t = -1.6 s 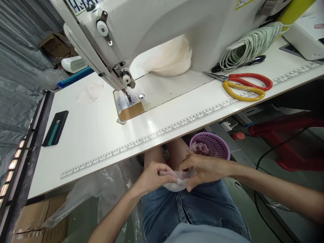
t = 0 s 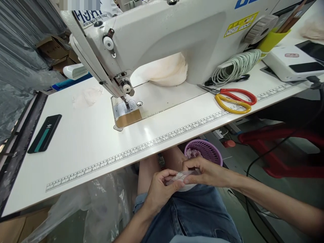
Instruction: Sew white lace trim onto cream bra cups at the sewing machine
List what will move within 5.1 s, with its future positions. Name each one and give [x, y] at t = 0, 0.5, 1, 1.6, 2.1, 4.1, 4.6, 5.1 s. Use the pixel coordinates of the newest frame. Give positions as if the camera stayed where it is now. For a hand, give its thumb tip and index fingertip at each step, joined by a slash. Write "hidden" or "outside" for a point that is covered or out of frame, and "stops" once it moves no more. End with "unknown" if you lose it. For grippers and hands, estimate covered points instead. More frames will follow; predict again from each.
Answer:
sheer white lace fabric piece: [184, 181] [185, 185] [185, 185] [185, 188] [185, 188] hidden hidden [197, 187]
left hand: [186, 180]/[183, 177] [186, 179]/[184, 180] [188, 181]/[185, 180] [190, 185]/[187, 184] [190, 186]/[187, 185] unknown
right hand: [184, 181]/[189, 181] [185, 178]/[191, 181] [187, 176]/[193, 183] [188, 187]/[194, 187] [189, 185]/[196, 187] unknown

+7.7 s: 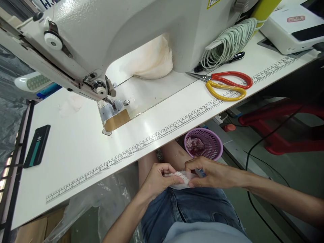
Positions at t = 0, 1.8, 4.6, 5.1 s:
sheer white lace fabric piece: [182, 180] [178, 191] [133, 221] [148, 213]
left hand: [187, 181]/[178, 179] [179, 193]/[175, 193] unknown
right hand: [189, 185]/[194, 183] [184, 193]/[186, 192] [131, 213]/[133, 217] [146, 213]/[143, 212]

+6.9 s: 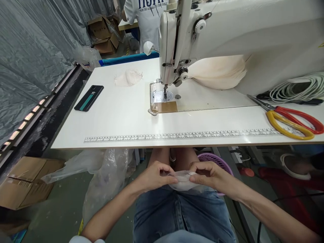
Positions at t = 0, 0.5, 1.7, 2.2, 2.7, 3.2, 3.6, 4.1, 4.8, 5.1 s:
sheer white lace fabric piece: [186, 182] [180, 184] [179, 183] [176, 185] [177, 185] [176, 186] [176, 185] [174, 185] [177, 184] [178, 187]
left hand: [181, 183]/[179, 183] [175, 180]/[177, 182] [170, 189]/[172, 186] [167, 191]/[168, 186] [174, 190]/[177, 186] [173, 191]/[177, 185] [169, 187]/[174, 184] [167, 189]/[171, 184] [176, 195]/[172, 190] [179, 193]/[174, 191]
right hand: [189, 179]/[192, 182] [188, 184]/[187, 183] [187, 177]/[189, 185] [184, 181]/[187, 187] [183, 191]/[182, 187] [180, 189]/[179, 188] [181, 184]/[181, 185] [182, 184]/[182, 185] [176, 187]/[177, 190] [179, 191]/[180, 190]

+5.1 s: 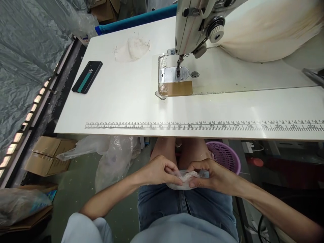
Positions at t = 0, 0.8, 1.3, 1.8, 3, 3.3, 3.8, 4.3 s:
left hand: [186, 187]/[181, 182] [185, 188]/[183, 182] [190, 189]/[184, 180] [189, 184]/[185, 181] [181, 181]/[181, 177] [182, 180]/[181, 178] [185, 182]/[179, 181] [185, 183]/[184, 181]
right hand: [187, 185]/[187, 182] [193, 188]/[191, 186] [189, 181]/[194, 184] [191, 180]/[195, 180] [188, 175]/[191, 175] [185, 179]/[189, 178] [188, 178]/[190, 179] [187, 183]/[185, 181]

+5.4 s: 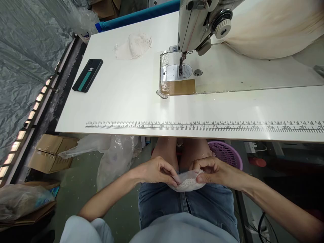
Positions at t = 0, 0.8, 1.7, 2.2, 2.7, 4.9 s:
sheer white lace fabric piece: [188, 182] [186, 180] [187, 179] [185, 178] [185, 178] [171, 170]
left hand: [180, 187]/[182, 184] [185, 184]/[186, 180] [189, 185]/[184, 181] [186, 183]/[180, 183] [186, 182]/[182, 181] [174, 170]/[168, 164]
right hand: [195, 179]/[196, 180] [192, 179]/[192, 179] [189, 185]/[187, 180] [187, 183]/[189, 184] [187, 181]/[187, 179] [187, 166]/[186, 156]

